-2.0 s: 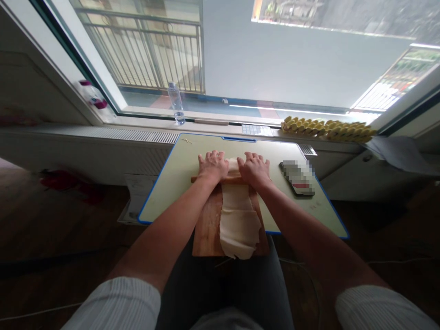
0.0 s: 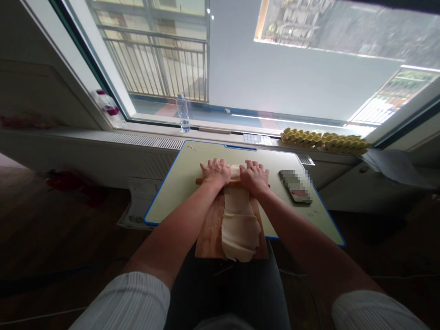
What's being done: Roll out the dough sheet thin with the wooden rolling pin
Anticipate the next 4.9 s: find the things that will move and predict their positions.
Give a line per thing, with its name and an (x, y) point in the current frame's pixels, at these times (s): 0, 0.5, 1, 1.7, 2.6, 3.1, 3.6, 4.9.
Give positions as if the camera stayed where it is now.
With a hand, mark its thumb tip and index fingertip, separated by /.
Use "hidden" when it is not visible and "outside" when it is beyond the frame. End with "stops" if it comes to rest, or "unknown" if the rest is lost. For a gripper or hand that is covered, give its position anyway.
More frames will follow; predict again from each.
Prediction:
wooden rolling pin: (234, 183) (233, 178) (233, 182) (234, 185) (233, 176) (233, 182) (233, 199) (232, 190)
left hand: (228, 166)/(225, 165) (227, 157)/(223, 157) (228, 164)/(225, 163) (227, 170)/(224, 169) (228, 157)/(225, 156) (228, 166)/(225, 160) (227, 194)/(223, 179) (230, 182)/(228, 172)
right hand: (243, 166)/(246, 162) (242, 158)/(245, 159) (242, 165)/(246, 162) (243, 171)/(245, 167) (241, 160)/(244, 158) (242, 169)/(249, 160) (239, 199)/(248, 185) (240, 186)/(246, 175)

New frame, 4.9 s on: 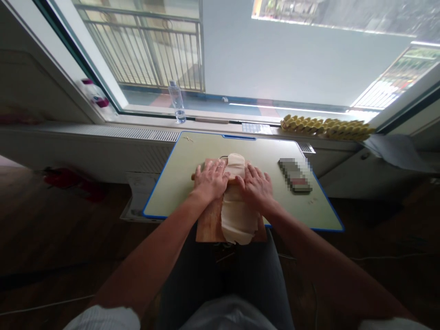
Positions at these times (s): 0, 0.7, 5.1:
wooden rolling pin: (230, 181) (233, 201) hidden
left hand: (228, 173)/(226, 163) (224, 208)/(224, 190) (233, 172)/(230, 175)
right hand: (239, 176)/(245, 166) (237, 217)/(246, 195) (238, 163)/(234, 159)

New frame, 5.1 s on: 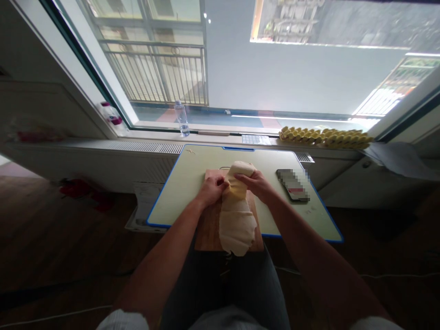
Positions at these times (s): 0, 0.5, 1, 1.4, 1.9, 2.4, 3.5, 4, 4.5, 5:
wooden rolling pin: hidden hidden (271, 192) (271, 192) (271, 192) (271, 192) (229, 200) (229, 198) (229, 190) (230, 194)
pale dough sheet: (237, 210) (238, 209) (245, 219) (237, 216) stops
left hand: (230, 183)/(228, 186) (235, 183)/(231, 185) (240, 225)/(238, 225) (229, 194)/(227, 190) (231, 203)/(231, 195) (233, 206)/(236, 203) (220, 183)/(220, 177) (219, 187)/(217, 180) (221, 175)/(218, 167) (220, 181)/(218, 173)
right hand: (234, 175)/(231, 171) (240, 177)/(237, 172) (251, 202)/(247, 200) (235, 187)/(236, 188) (239, 185)/(238, 179) (242, 185)/(238, 178) (246, 203)/(241, 198) (247, 188)/(248, 179) (243, 178)/(246, 170) (246, 184)/(250, 173)

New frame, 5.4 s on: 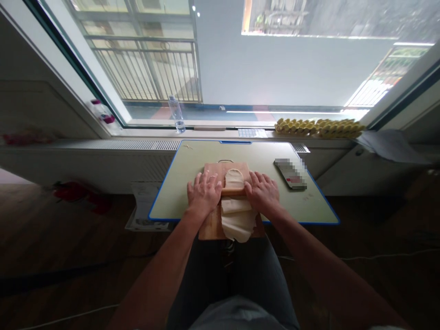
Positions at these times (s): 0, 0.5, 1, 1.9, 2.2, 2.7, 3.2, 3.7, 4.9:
wooden rolling pin: (230, 192) (229, 185) (230, 178) (231, 182) (230, 188) (231, 183) (231, 177) (231, 178) (232, 191)
left hand: (219, 183)/(216, 175) (218, 171)/(217, 165) (217, 160)/(215, 159) (218, 167)/(217, 166) (220, 178)/(217, 173) (219, 173)/(217, 168) (220, 163)/(218, 159) (220, 165)/(218, 161) (222, 191)/(219, 182)
right hand: (247, 182)/(250, 172) (244, 173)/(247, 164) (240, 162)/(247, 156) (243, 171)/(246, 164) (246, 177)/(248, 170) (245, 172)/(248, 165) (242, 161)/(248, 156) (243, 165)/(246, 159) (248, 191)/(253, 180)

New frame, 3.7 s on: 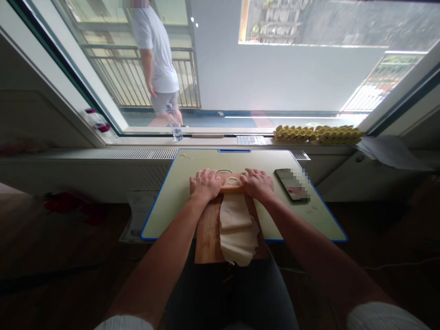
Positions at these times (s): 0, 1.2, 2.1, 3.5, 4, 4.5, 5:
wooden rolling pin: (230, 190) (231, 206) (231, 190) (231, 197) (230, 187) (230, 189) (231, 196)
left hand: (219, 177)/(216, 171) (220, 206)/(217, 195) (220, 176)/(218, 170) (220, 187)/(216, 179) (220, 172)/(216, 166) (220, 175)/(217, 168) (220, 186)/(216, 178)
right hand: (243, 176)/(246, 169) (249, 205)/(253, 192) (244, 177)/(247, 169) (244, 186)/(246, 185) (238, 171)/(244, 165) (242, 176)/(246, 167) (242, 188)/(247, 184)

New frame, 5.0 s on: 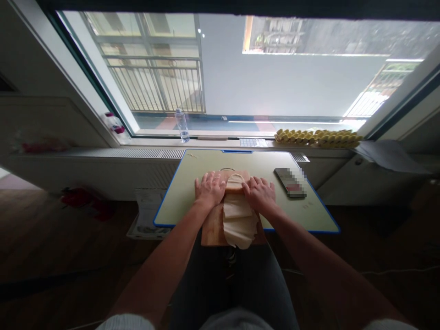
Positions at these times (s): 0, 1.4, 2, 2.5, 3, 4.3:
left hand: (223, 182)/(220, 175) (225, 174)/(221, 168) (224, 201)/(224, 196) (224, 189)/(221, 182) (223, 178)/(221, 172) (224, 180)/(222, 175)
right hand: (244, 183)/(248, 181) (242, 174)/(248, 167) (243, 197)/(244, 196) (240, 189)/(244, 180) (239, 179)/(244, 171) (242, 182)/(248, 173)

